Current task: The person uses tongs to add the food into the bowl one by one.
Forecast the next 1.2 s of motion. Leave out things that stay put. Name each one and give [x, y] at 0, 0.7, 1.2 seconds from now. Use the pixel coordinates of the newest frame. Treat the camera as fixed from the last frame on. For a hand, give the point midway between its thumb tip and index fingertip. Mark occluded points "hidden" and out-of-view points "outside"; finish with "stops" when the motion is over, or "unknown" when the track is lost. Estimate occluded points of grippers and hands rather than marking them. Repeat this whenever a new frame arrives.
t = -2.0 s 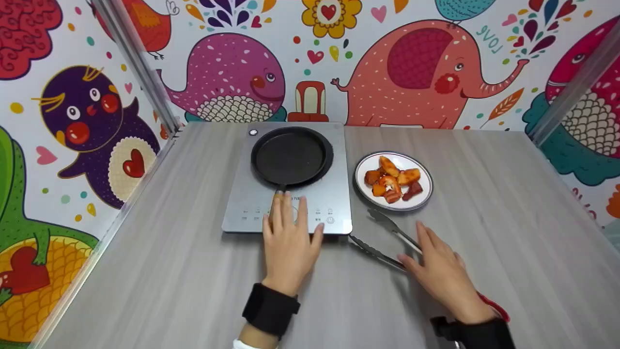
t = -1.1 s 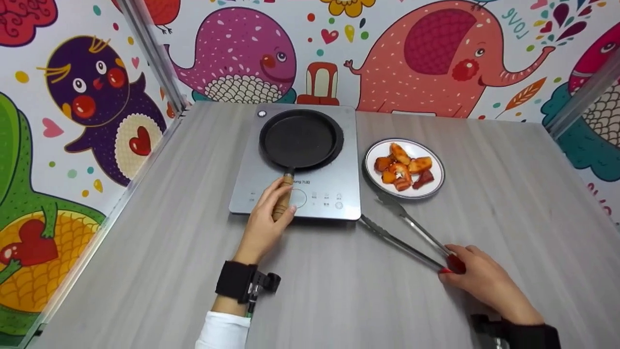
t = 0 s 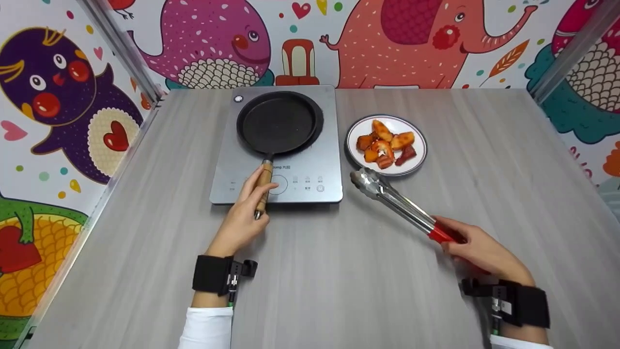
metal tongs with red handles: [412, 212] [412, 204] [401, 203]
right hand: [436, 236] [435, 226] [429, 225]

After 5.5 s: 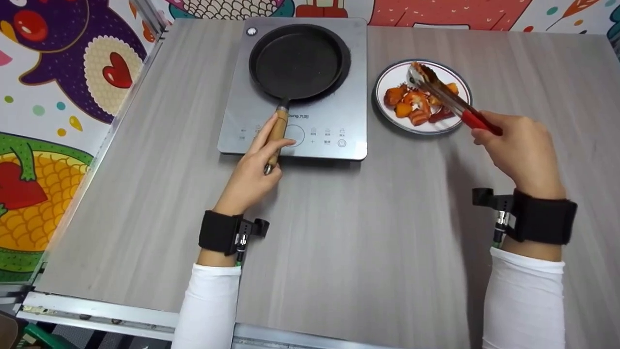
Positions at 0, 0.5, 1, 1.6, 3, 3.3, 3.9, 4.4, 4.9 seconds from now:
metal tongs with red handles: [455, 103] [451, 90] [433, 72] [407, 72] [335, 103] [333, 106] [332, 111] [337, 108] [356, 91]
orange chicken wing: [421, 73] [414, 53] [392, 20] [359, 15] [287, 61] [285, 65] [285, 73] [282, 80] [282, 80]
left hand: [285, 160] [285, 160] [287, 149] [278, 143] stops
right hand: [474, 127] [469, 114] [455, 102] [427, 103] [363, 130] [361, 133] [359, 136] [363, 134] [389, 120]

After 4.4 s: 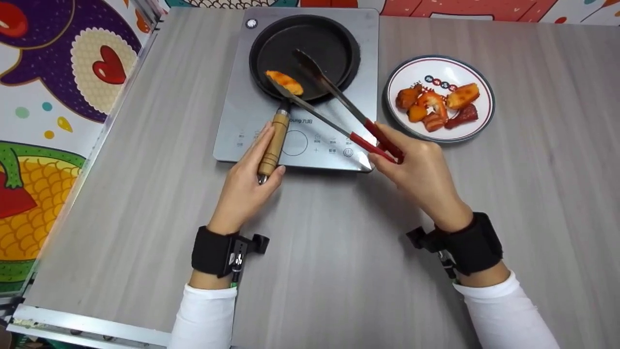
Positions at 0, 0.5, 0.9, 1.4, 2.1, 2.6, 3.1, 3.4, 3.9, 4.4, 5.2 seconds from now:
metal tongs with red handles: [345, 116] [366, 98] [418, 96] [453, 107] [473, 116] [475, 122] [469, 118] [470, 117] [471, 116] [474, 109] [476, 100]
brown chicken drumstick: [408, 97] [408, 97] [408, 97] [408, 97] [408, 97] [408, 97] [408, 97] [408, 97] [408, 97] [419, 80] [422, 67]
right hand: [373, 145] [403, 133] [454, 130] [496, 135] [517, 141] [516, 143] [504, 146] [505, 146] [506, 142] [510, 137] [510, 133]

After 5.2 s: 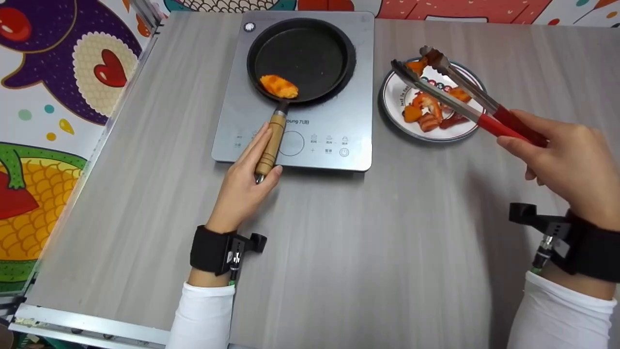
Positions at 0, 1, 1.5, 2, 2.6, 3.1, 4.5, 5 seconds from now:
metal tongs with red handles: [469, 100] [470, 110] [470, 119] [465, 123] [466, 121] [468, 107] [362, 91] [335, 76]
brown chicken drumstick: [415, 68] [409, 97] [409, 97] [409, 97] [408, 91] [413, 71] [313, 44] [287, 28]
right hand: [502, 132] [499, 139] [500, 145] [495, 148] [493, 146] [498, 135] [390, 125] [357, 106]

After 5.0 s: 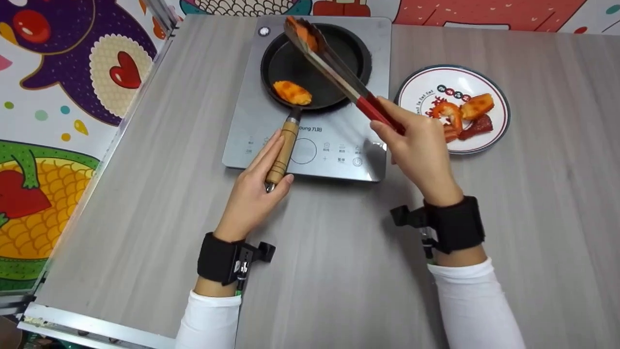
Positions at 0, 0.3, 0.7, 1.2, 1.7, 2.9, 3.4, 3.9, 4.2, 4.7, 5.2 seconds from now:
metal tongs with red handles: [351, 84] [335, 88] [331, 95] [330, 99] [329, 100] [378, 69] [429, 63] [450, 97] [455, 124] [470, 142] [479, 151]
brown chicken drumstick: [303, 35] [291, 43] [286, 55] [284, 60] [285, 63] stops
right hand: [374, 116] [361, 117] [356, 121] [354, 124] [354, 125] [404, 102] [451, 102] [477, 139] [483, 161] [497, 179] [503, 184]

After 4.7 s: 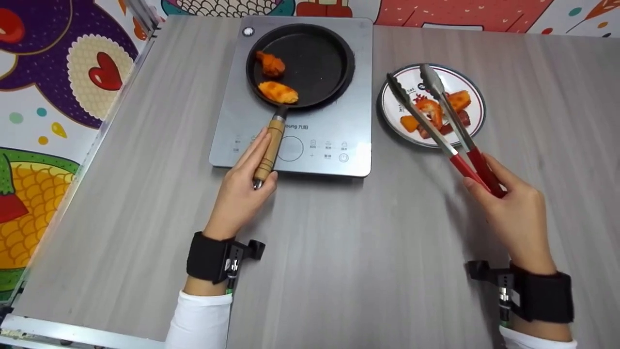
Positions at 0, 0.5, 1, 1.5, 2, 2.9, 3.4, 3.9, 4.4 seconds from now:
metal tongs with red handles: [449, 136] [458, 144] [457, 145] [456, 146] [457, 150] [463, 146] [462, 141] [449, 141] [439, 142]
orange and white shrimp: [429, 110] [429, 110] [429, 110] [429, 110] [430, 111] [436, 104] [430, 104] [413, 98] [402, 91]
right hand: [475, 171] [481, 175] [477, 176] [475, 177] [478, 181] [481, 178] [479, 174] [467, 177] [454, 183]

